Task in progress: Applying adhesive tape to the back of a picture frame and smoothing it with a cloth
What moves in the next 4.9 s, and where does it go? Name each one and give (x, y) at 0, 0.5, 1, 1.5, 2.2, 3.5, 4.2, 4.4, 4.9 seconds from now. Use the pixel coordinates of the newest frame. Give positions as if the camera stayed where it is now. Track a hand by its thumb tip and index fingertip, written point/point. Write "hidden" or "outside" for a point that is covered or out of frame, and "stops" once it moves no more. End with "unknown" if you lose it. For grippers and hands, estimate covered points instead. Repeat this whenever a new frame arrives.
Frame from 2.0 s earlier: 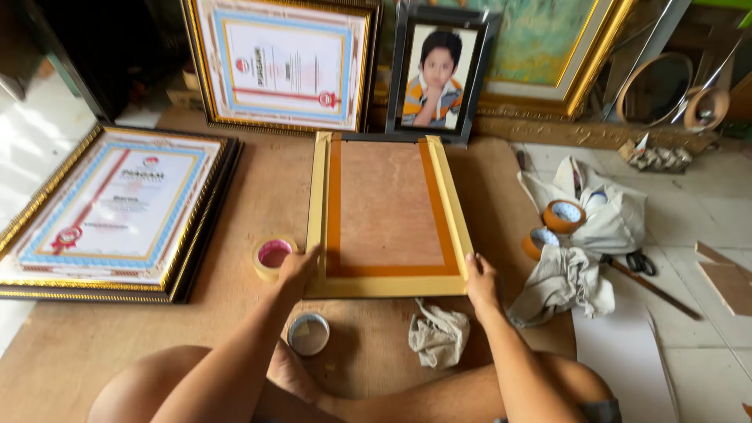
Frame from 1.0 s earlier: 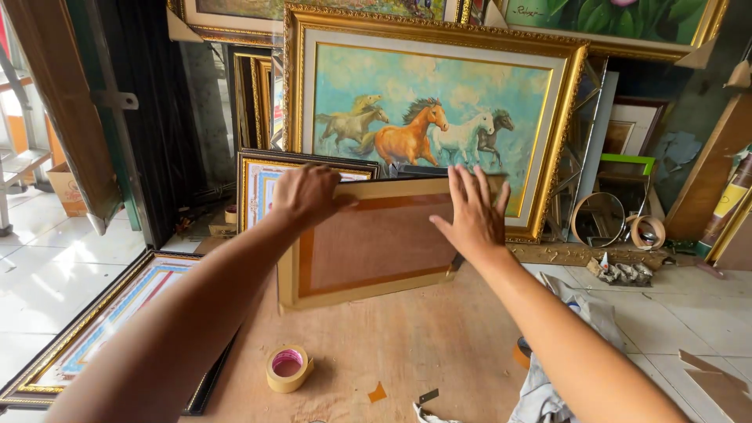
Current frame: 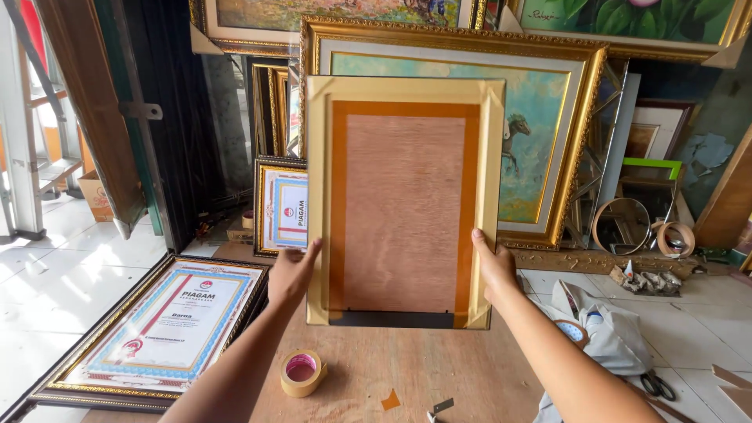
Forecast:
picture frame with plywood back and taped edges: (403, 206) (407, 281) (404, 309) (405, 323) stops
left hand: (322, 240)/(302, 251) (340, 308)/(332, 318) (349, 336)/(338, 347) (357, 362)/(336, 362) (382, 408)/(385, 409) (404, 418)/(383, 413) (389, 402)/(382, 402) (390, 406)/(384, 407) (400, 413)/(399, 422)
right hand: (475, 229)/(478, 248) (479, 293)/(481, 292) (486, 302)/(471, 312) (481, 321)/(468, 328) (414, 393)/(411, 396) (402, 410)/(400, 408) (408, 406)/(408, 398) (409, 398)/(414, 407) (423, 416)/(414, 388)

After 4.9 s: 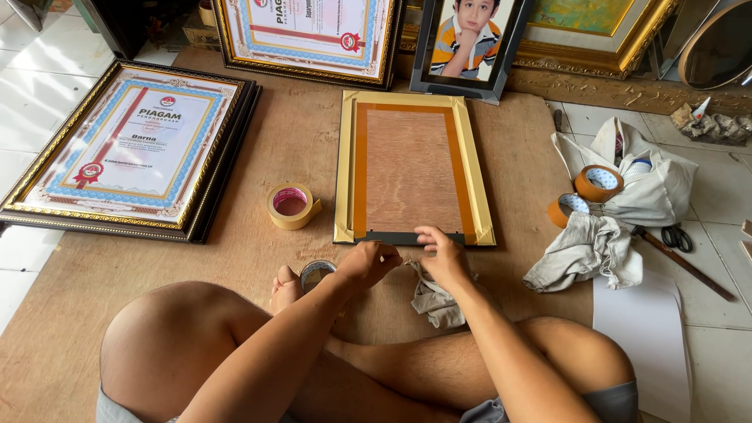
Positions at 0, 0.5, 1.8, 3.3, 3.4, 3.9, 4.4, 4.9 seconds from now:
thin roll of brown tape: (317, 276) (317, 276) (384, 220) (379, 223) (380, 221) (381, 224) (384, 225) (389, 223)
left hand: (398, 259)/(396, 266) (334, 214)/(328, 208) (385, 240)/(378, 242) (378, 242)/(375, 245) (378, 241)/(375, 243) (374, 244)/(373, 247) (380, 239)/(379, 245) (387, 236)/(382, 233)
right hand: (422, 260)/(416, 233) (412, 251)/(410, 244) (391, 230)/(399, 209) (393, 242)/(408, 234) (392, 237)/(406, 219) (406, 232)/(406, 206) (410, 233)/(414, 221) (406, 225)/(404, 223)

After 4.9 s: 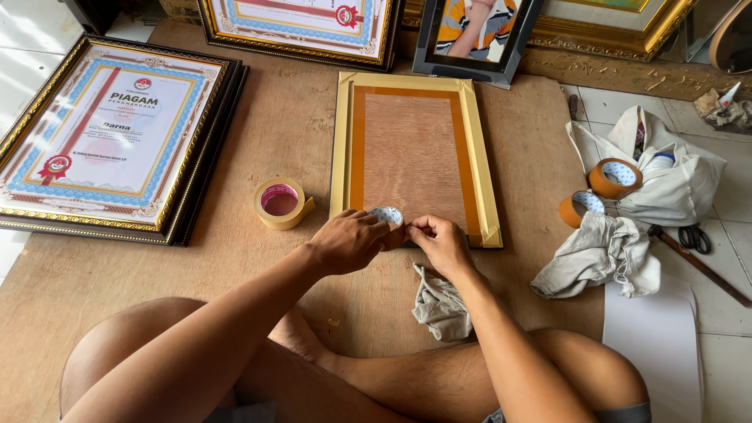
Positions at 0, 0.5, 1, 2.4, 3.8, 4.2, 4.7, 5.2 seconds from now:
thin roll of brown tape: (387, 226) (344, 217) (316, 215) (336, 223) stops
left hand: (384, 243)/(379, 240) (327, 218)/(342, 193) (316, 226)/(319, 195) (350, 225)/(347, 206) (346, 223)/(342, 203) (347, 223)/(345, 202) stops
right hand: (406, 228)/(404, 225) (445, 210)/(442, 207) (480, 199)/(483, 203) (481, 215)/(492, 218) (475, 230)/(487, 214) (475, 230)/(486, 215) (476, 232)/(489, 215) (479, 237)/(488, 216)

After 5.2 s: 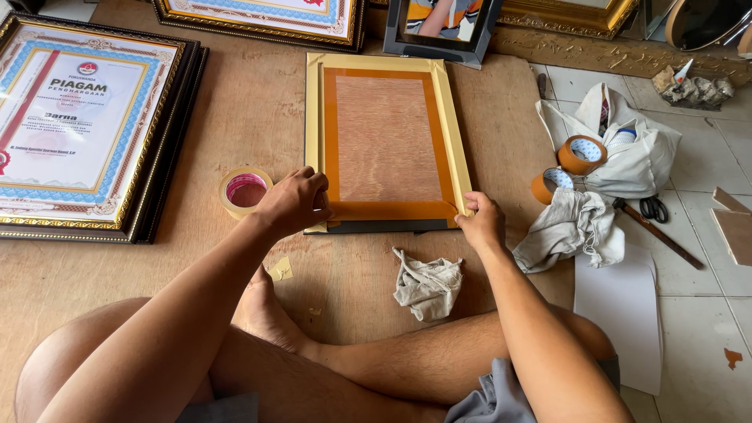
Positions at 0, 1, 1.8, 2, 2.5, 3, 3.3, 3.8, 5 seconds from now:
small crumpled off-white cloth: (428, 286) (428, 261) (433, 256) (430, 255) (423, 257) (433, 265) (410, 265) (427, 261) (428, 257)
right hand: (457, 218)/(466, 198) (428, 236)/(421, 226) (438, 240)/(441, 220) (434, 239)/(436, 216) (428, 243)/(419, 215) (445, 256)/(455, 225) (420, 252)/(404, 219) (428, 251)/(442, 215) (448, 234)/(444, 209)

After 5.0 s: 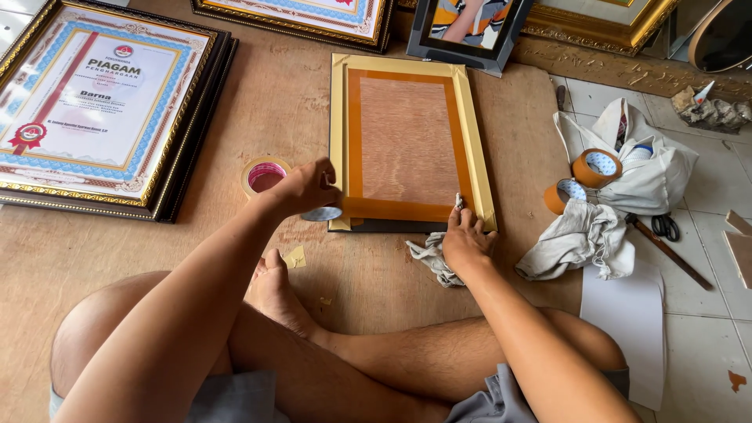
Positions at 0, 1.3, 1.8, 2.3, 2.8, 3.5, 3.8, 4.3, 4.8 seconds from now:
small crumpled off-white cloth: (436, 257) (420, 247) (443, 262) (425, 247) (447, 280) (429, 252) (426, 253) (437, 253) (457, 270)
right hand: (459, 234)/(457, 210) (359, 240)/(346, 215) (458, 243)/(464, 215) (358, 236)/(347, 205) (443, 258)/(449, 219) (367, 245)/(340, 220) (365, 244)/(343, 226) (378, 237)/(366, 217) (472, 232)/(473, 209)

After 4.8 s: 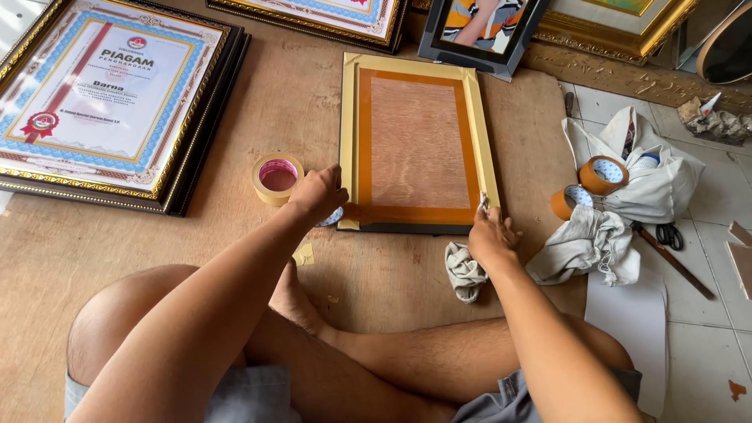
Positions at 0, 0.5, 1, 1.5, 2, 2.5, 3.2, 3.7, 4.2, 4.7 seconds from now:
thin roll of brown tape: (334, 213) (333, 213) (333, 213) (334, 214) (335, 211) (335, 211) (337, 204) (346, 201) stops
small crumpled off-white cloth: (464, 271) (437, 250) (427, 286) (438, 289) (431, 294) stops
small metal cutter blade: hidden hidden hidden hidden (441, 235) (407, 260) (401, 262) (396, 264) (384, 229) (373, 196)
left hand: (344, 193)/(335, 191) (345, 192)/(337, 190) (346, 192)/(337, 189) (345, 193)/(335, 188) (346, 192)/(336, 187) (345, 191)/(335, 187) (355, 216)/(349, 187) (354, 211)/(354, 185) (354, 210)/(354, 185) (361, 203)/(353, 180)
right hand: (478, 235)/(479, 212) (365, 227)/(348, 211) (400, 261)/(401, 244) (442, 260)/(447, 241) (443, 266)/(427, 247) (430, 253)/(419, 250) (401, 274)/(397, 253) (403, 271)/(406, 264) (391, 258)/(395, 255) (381, 200)/(385, 199)

